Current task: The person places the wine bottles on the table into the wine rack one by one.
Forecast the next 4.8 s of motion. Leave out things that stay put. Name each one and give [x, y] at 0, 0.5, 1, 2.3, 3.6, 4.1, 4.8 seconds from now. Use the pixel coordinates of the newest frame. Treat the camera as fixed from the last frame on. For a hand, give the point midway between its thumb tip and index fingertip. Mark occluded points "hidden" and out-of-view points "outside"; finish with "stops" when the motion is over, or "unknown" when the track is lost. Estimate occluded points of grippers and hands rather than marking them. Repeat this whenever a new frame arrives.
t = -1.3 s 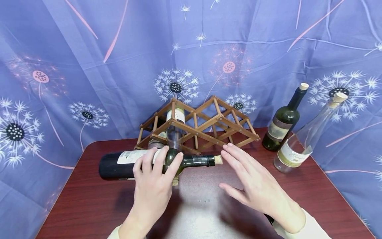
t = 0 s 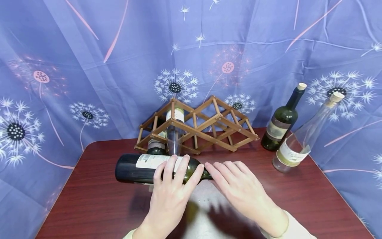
dark green wine bottle with white and blue label: [175, 170] [178, 168] [183, 166] [196, 162] [200, 165] [201, 164] [204, 163]
left hand: [197, 173] [196, 170] [180, 160] [166, 159] [174, 166] [175, 164] [175, 163]
right hand: [213, 171] [216, 169] [217, 168] [228, 162] [231, 160] [232, 161] [232, 164]

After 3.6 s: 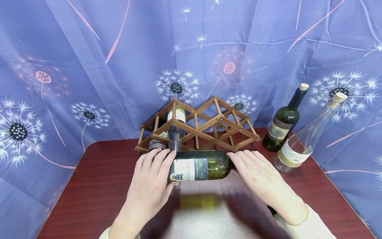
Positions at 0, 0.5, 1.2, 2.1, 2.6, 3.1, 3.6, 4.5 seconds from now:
dark green wine bottle with white and blue label: [202, 165] [203, 165] [206, 164] [209, 159] [214, 155] [219, 154] [226, 155] [229, 157]
left hand: [175, 166] [176, 165] [176, 163] [162, 157] [152, 154] [141, 153] [136, 154] [131, 158]
right hand: [233, 161] [234, 162] [233, 165] [236, 165] [239, 164] [244, 164] [250, 166] [253, 170]

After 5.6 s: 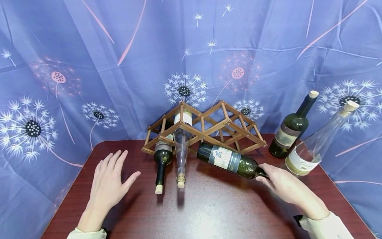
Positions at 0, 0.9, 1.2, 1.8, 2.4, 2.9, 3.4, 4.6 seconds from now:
dark green wine bottle with white and blue label: [236, 163] [233, 162] [232, 162] [231, 165] [229, 166] [226, 167] [221, 168] [214, 168]
right hand: [259, 176] [254, 177] [253, 178] [250, 183] [248, 189] [244, 193] [238, 196] [225, 197]

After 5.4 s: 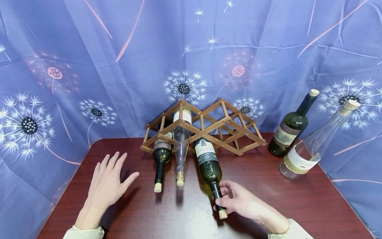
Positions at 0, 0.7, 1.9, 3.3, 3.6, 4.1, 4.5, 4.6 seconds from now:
dark green wine bottle with white and blue label: [209, 165] [206, 159] [204, 152] [204, 148] stops
right hand: [217, 194] [212, 188] [209, 181] [207, 176] stops

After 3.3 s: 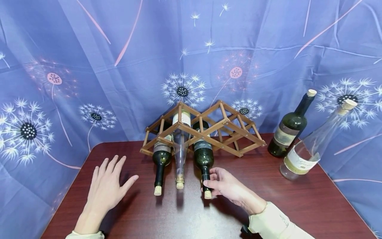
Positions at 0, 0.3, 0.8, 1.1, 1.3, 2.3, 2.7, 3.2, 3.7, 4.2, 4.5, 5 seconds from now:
right hand: [207, 178] [207, 178] [207, 176] [207, 175] [207, 175] [207, 171] [207, 170] [206, 170] [206, 169] [208, 170] [210, 168] [217, 162]

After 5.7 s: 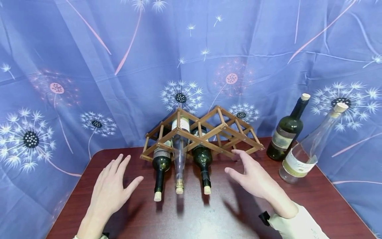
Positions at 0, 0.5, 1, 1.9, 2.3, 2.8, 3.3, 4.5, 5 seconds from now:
clear glass bottle with white and gold label: [310, 148] [310, 148] [310, 148] [310, 148] [310, 148] [310, 147] [310, 147] [308, 140] [301, 139]
left hand: [138, 166] [140, 163] [141, 161] [144, 160] [145, 162] [147, 165] [149, 167] [159, 168] unknown
right hand: [231, 158] [249, 153] [266, 145] [310, 133] [327, 129] [326, 132] [315, 137] [312, 132] [305, 129]

